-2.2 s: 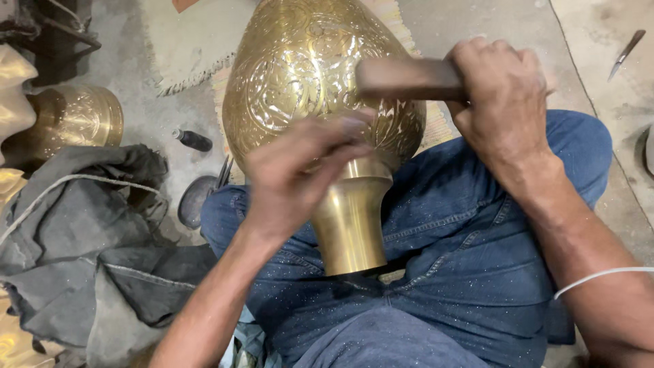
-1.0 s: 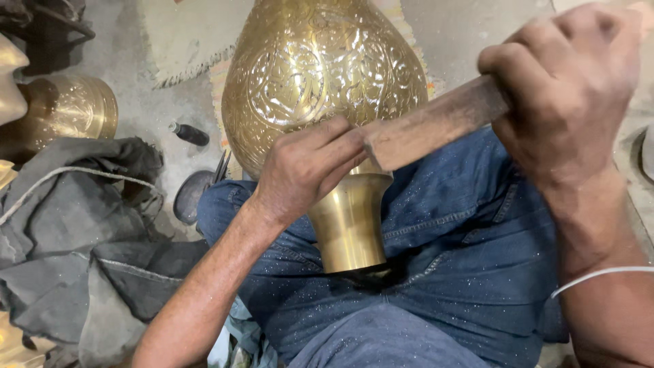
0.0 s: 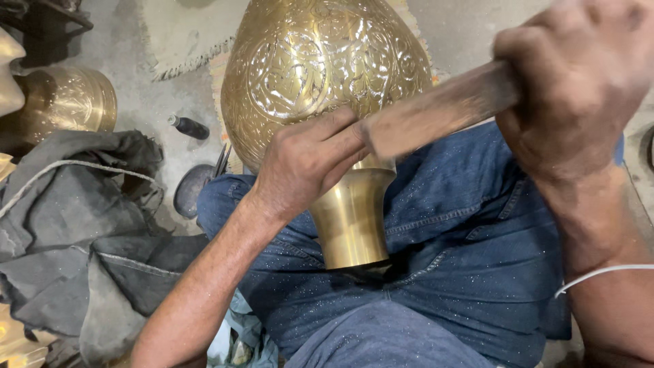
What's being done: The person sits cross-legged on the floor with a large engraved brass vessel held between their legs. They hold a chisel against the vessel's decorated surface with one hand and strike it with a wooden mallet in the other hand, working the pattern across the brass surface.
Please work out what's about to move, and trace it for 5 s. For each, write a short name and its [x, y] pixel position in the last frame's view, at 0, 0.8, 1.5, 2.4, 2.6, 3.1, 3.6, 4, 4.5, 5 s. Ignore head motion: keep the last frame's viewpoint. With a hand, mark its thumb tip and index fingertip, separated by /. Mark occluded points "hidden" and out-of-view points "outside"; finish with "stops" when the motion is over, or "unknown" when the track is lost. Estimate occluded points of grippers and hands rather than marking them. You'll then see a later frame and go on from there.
wooden mallet: [496, 89] [541, 76] [501, 79] [497, 72] [586, 38] [588, 51] [587, 46] [501, 76] [566, 69] [423, 91]
metal chisel: hidden [393, 126] hidden [377, 127] [387, 128] [385, 127] [390, 127] [392, 128] [394, 130] [193, 167]
left hand: [373, 152]/[373, 129] [371, 148]/[379, 114] [368, 148]/[370, 125] [371, 146]/[379, 116] [375, 149]/[383, 114] [377, 149]/[387, 116] [382, 146]/[391, 112] [376, 144]/[378, 121] [383, 144]/[400, 112] [205, 161]/[187, 149]
right hand: [509, 74]/[504, 65] [520, 68]/[512, 65] [498, 56]/[499, 46] [481, 75]/[500, 60] [495, 60]/[494, 56] [506, 52]/[516, 39] [492, 58]/[489, 53] [498, 49]/[497, 42] [505, 61]/[507, 48] [395, 142]/[424, 56]

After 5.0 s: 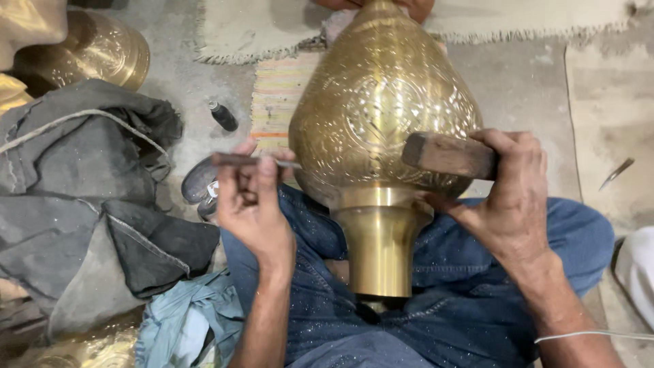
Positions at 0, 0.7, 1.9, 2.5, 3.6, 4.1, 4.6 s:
wooden mallet: [470, 158] [494, 118] [470, 128] [477, 114] [465, 124] [475, 129] [472, 128]
metal chisel: [253, 162] [379, 155] hidden hidden hidden hidden hidden
left hand: [268, 160]/[252, 142] [398, 170]/[391, 149] [388, 173]/[378, 163] [387, 175]/[374, 166] [382, 172]/[370, 158] [383, 174]/[373, 165] [389, 177]/[377, 168]
right hand: [428, 192]/[484, 133] [489, 134]/[509, 97] [501, 108]/[480, 82] [504, 97]/[496, 80] [501, 105]/[509, 93] [513, 105]/[507, 90] [505, 100]/[501, 89]

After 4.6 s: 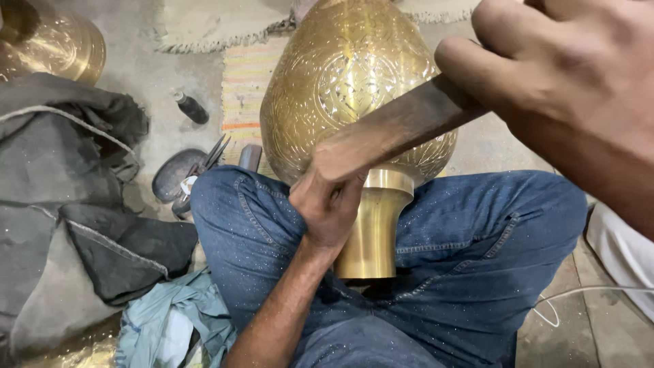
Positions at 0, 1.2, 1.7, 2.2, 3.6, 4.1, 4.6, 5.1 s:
wooden mallet: [445, 102] [437, 104] [434, 98] [443, 95] [447, 72] [444, 67] [556, 38] [440, 95]
right hand: [475, 71]/[471, 59] [468, 92]/[473, 69] [427, 76]/[430, 54] [425, 59]/[418, 39] [480, 54]/[468, 57] [478, 83]/[472, 70] [463, 51]/[483, 61] [465, 63]/[477, 61]

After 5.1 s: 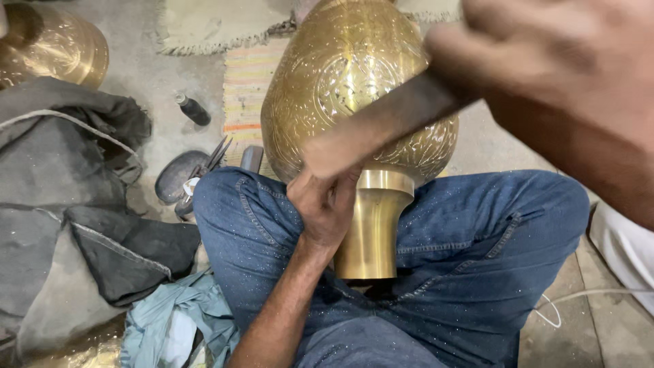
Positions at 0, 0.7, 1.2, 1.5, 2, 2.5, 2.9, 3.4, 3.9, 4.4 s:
wooden mallet: [439, 94] [451, 92] [455, 107] [472, 118] [481, 109] [481, 110] [534, 104] [511, 120] [520, 110] [580, 89]
metal chisel: hidden hidden hidden hidden [334, 153] [392, 128] [397, 141] [383, 140] [392, 138] [402, 136]
left hand: [360, 157]/[353, 141] [360, 160]/[357, 142] [357, 163]/[351, 150] [349, 171]/[354, 160] [337, 154]/[330, 133] [387, 154]/[400, 126] [386, 161]/[403, 132] stops
right hand: [464, 62]/[476, 59] [490, 89]/[488, 74] [453, 89]/[442, 68] [487, 95]/[494, 90] [480, 92]/[493, 79] [477, 121]/[491, 106] [513, 104]/[540, 91] [500, 111]/[517, 104] [502, 110]/[521, 95] [496, 111]/[517, 88]

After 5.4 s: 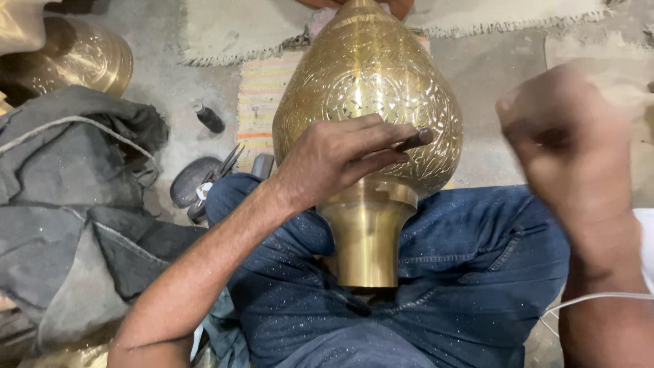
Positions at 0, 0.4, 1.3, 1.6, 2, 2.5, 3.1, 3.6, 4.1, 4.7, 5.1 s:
wooden mallet: [572, 107] [536, 112] [525, 121] [530, 113] [521, 124] [565, 93] [564, 112] [566, 105] [599, 84] [528, 121] [607, 113]
metal chisel: [409, 141] [408, 143] [406, 142] [410, 139] [397, 146] [330, 66] [406, 142] [408, 134] [410, 132] [407, 136] [418, 132]
left hand: [395, 165]/[409, 136] [398, 165]/[412, 135] [397, 162]/[407, 136] [397, 161]/[411, 132] [399, 163]/[414, 135] [352, 102]/[352, 77] [392, 163]/[408, 132] [395, 158]/[409, 127] [395, 156]/[410, 124] [397, 154]/[417, 118] [402, 156]/[425, 119]
right hand: [514, 118]/[526, 101] [519, 116]/[529, 97] [512, 124]/[535, 117] [516, 126]/[536, 106] [520, 125]/[539, 114] [533, 114]/[566, 100] [551, 121]/[565, 106] [527, 124]/[550, 113] [520, 119]/[538, 114] [527, 130]/[539, 113] [535, 94]/[566, 83]

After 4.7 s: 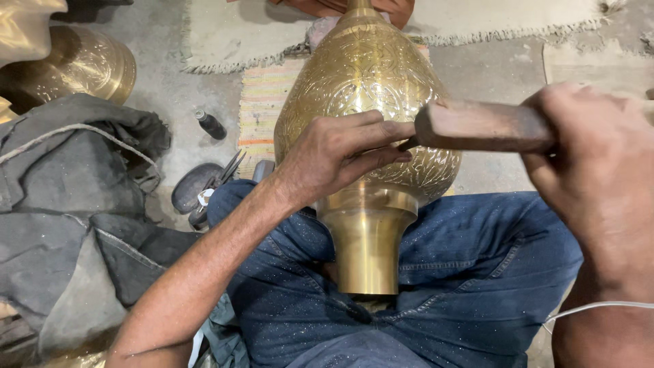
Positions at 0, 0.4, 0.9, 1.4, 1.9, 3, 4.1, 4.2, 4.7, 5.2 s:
wooden mallet: [526, 129] [604, 122] [592, 123] [517, 137] [584, 130] [486, 90] [448, 69] [442, 67] [454, 61] [461, 61]
metal chisel: [407, 144] [417, 140] [422, 140] [417, 145] [422, 144] [350, 138] [349, 158] stops
left hand: [397, 161]/[417, 126] [402, 163]/[424, 128] [404, 161]/[427, 127] [404, 160]/[425, 132] [402, 162]/[424, 134] [369, 153]/[353, 127] [369, 156]/[359, 138] [369, 155]/[358, 139] [369, 153]/[355, 134] [366, 152]/[359, 141]
right hand: [526, 138]/[537, 121] [533, 103]/[564, 92] [542, 118]/[555, 124] [514, 130]/[529, 137] [526, 129]/[544, 122] [480, 93]/[480, 67] [461, 53]/[459, 45] [462, 55]/[449, 47] [469, 50]/[463, 48] [465, 54]/[457, 44]

